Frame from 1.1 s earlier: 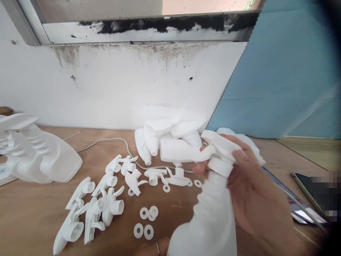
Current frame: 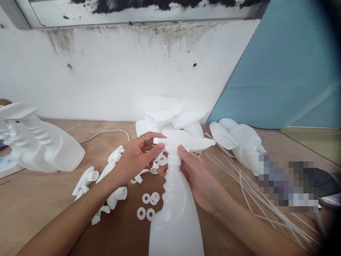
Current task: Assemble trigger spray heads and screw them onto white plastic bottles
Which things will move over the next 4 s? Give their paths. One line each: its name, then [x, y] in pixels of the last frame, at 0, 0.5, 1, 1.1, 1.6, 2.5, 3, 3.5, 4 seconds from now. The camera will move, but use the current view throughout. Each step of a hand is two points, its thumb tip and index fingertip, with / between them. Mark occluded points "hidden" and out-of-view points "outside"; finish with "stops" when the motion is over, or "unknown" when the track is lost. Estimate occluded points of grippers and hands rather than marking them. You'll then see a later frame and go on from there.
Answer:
white plastic bottle: [176, 217] [176, 212] [175, 214] [175, 214] [175, 214] [176, 211] [176, 211] [175, 211] [174, 208]
white trigger spray head with tube: [172, 146] [171, 145] [164, 143] [163, 143] [169, 146] [172, 151] [173, 152] [171, 152] [170, 151]
left hand: [165, 145]/[166, 142] [163, 143]/[164, 139] [157, 137]/[154, 143] [156, 138]/[154, 145] [163, 143]/[163, 143] [165, 147]/[166, 146] [166, 148]/[167, 147] [163, 147]/[165, 147] [162, 146]/[163, 148]
right hand: [175, 146]/[164, 147] [175, 147]/[164, 145] [175, 149]/[158, 163] [176, 149]/[162, 163] [177, 150]/[158, 161] [172, 157]/[166, 165] [168, 163]/[164, 172] [176, 156]/[169, 170] [172, 159]/[163, 162]

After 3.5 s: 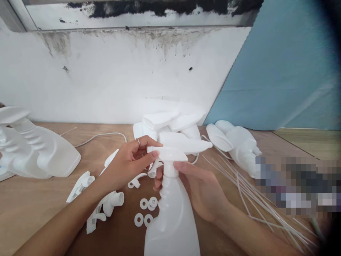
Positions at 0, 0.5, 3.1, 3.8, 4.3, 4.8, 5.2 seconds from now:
white plastic bottle: [172, 220] [171, 217] [69, 151] stops
white trigger spray head with tube: [169, 156] [167, 155] [31, 117] stops
white trigger spray head: [112, 202] [112, 202] [112, 202] [112, 202] [112, 202] [114, 197] [169, 214]
white ring washer: hidden hidden [197, 174] [197, 174] [197, 174] [189, 185] [182, 194]
left hand: [160, 151]/[162, 151] [159, 151]/[160, 153] [77, 163]/[57, 162] unknown
right hand: [173, 161]/[166, 175] [169, 164]/[160, 166] [194, 212]/[188, 218] [193, 212]/[187, 218] [202, 206]/[192, 197] [196, 205]/[183, 188] [190, 200]/[180, 193]

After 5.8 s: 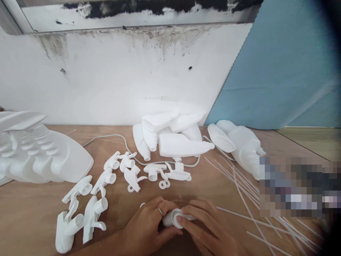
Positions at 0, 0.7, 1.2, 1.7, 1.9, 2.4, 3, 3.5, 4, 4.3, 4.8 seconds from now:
white trigger spray head: [175, 218] [176, 214] [178, 217] [178, 215] [178, 215] [178, 215] [181, 213] [181, 213] [181, 212] stops
thin white dip tube: hidden hidden hidden hidden hidden hidden hidden [253, 189] [229, 176] [238, 167] [213, 165]
left hand: [180, 232]/[179, 214] [174, 225]/[182, 210] [172, 222]/[177, 216] [173, 223]/[180, 216] [171, 223]/[179, 217] [170, 220]/[179, 215] [171, 217]/[174, 214] [172, 223]/[177, 213] [171, 217]/[175, 213] stops
right hand: [194, 229]/[180, 222] [188, 224]/[174, 211] [189, 220]/[178, 216] [189, 222]/[175, 217] [187, 222]/[175, 216] [187, 219]/[175, 212] [220, 204]/[215, 202] [236, 182]/[227, 178] [224, 177]/[215, 176] [194, 187]/[186, 195] [181, 188]/[179, 201]

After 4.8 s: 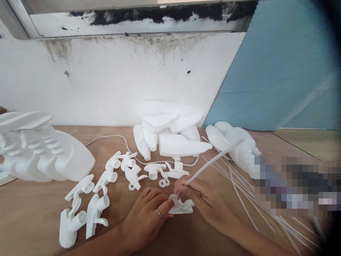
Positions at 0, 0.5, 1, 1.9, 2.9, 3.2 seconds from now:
thin white dip tube: [210, 162] [201, 160] [198, 160] [194, 163] stops
left hand: [172, 213]/[174, 205] [171, 211]/[174, 205] [171, 211]/[173, 204] [169, 208]/[176, 199] stops
right hand: [180, 184]/[179, 197] [180, 179]/[180, 194] [180, 177]/[179, 193] [171, 184]/[174, 189] [172, 188]/[178, 196] [173, 188]/[177, 196]

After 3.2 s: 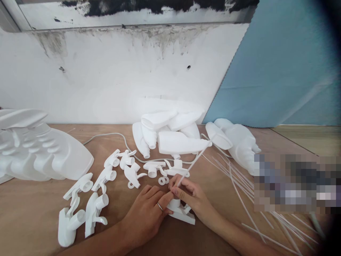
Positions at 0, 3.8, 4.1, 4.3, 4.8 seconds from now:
white trigger spray head: [181, 210] hidden [215, 153] [192, 154] [177, 156]
white plastic bottle: [159, 119] [217, 215] [204, 223] [195, 229] [185, 233]
left hand: [169, 210]/[175, 197] outside/[170, 225] outside/[196, 225] outside/[188, 236] [170, 154]/[173, 146]

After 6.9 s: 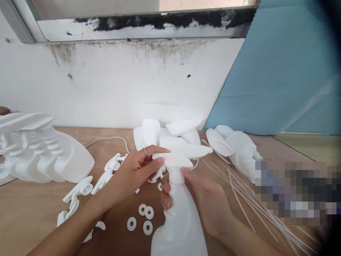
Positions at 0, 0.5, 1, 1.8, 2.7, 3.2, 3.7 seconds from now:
white trigger spray head: [174, 161] [175, 162] [182, 161] [207, 110] [54, 125] [49, 126] [49, 126]
white plastic bottle: [180, 225] [179, 225] [192, 224] [186, 177] [81, 163] stops
white trigger spray head: [93, 230] [93, 230] [93, 230] [110, 211] [116, 221] stops
white trigger spray head: [65, 215] [65, 215] [84, 203] [98, 195] [111, 192] [110, 191] hidden
white trigger spray head: [79, 188] [79, 188] [79, 188] [108, 177] [121, 168] [120, 169] hidden
white trigger spray head: [102, 181] [102, 181] [112, 182] [120, 183] [127, 189] stops
left hand: [165, 158]/[170, 154] [165, 159]/[169, 154] [111, 192]/[117, 168] [104, 191]/[103, 171] [117, 165]/[119, 157] [111, 163]/[112, 156] unknown
right hand: [179, 167]/[164, 174] [177, 170]/[169, 190] [176, 170]/[161, 169] [186, 123]/[188, 132] [59, 147]/[63, 117] [75, 149]/[73, 123] [125, 175]/[115, 169]

